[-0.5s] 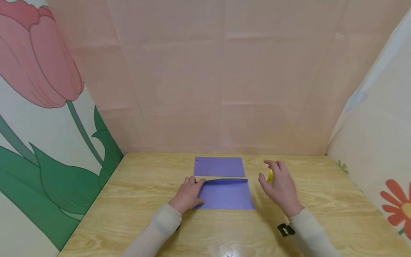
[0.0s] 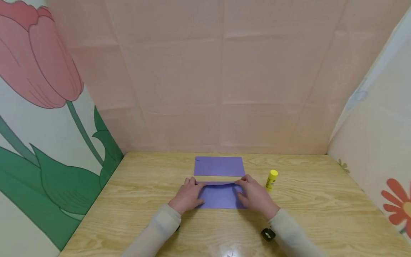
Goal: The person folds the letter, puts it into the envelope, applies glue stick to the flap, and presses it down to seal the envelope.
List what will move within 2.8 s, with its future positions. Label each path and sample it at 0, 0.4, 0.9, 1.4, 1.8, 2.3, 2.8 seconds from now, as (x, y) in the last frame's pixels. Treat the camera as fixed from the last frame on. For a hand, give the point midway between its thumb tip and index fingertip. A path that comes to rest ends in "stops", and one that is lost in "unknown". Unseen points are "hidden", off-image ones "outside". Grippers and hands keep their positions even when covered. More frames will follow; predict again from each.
left hand: (213, 194) (212, 195) (221, 198) (216, 197) (210, 196) (223, 199) unknown
right hand: (245, 188) (240, 195) (228, 196) (237, 196) (245, 194) (235, 197) unknown

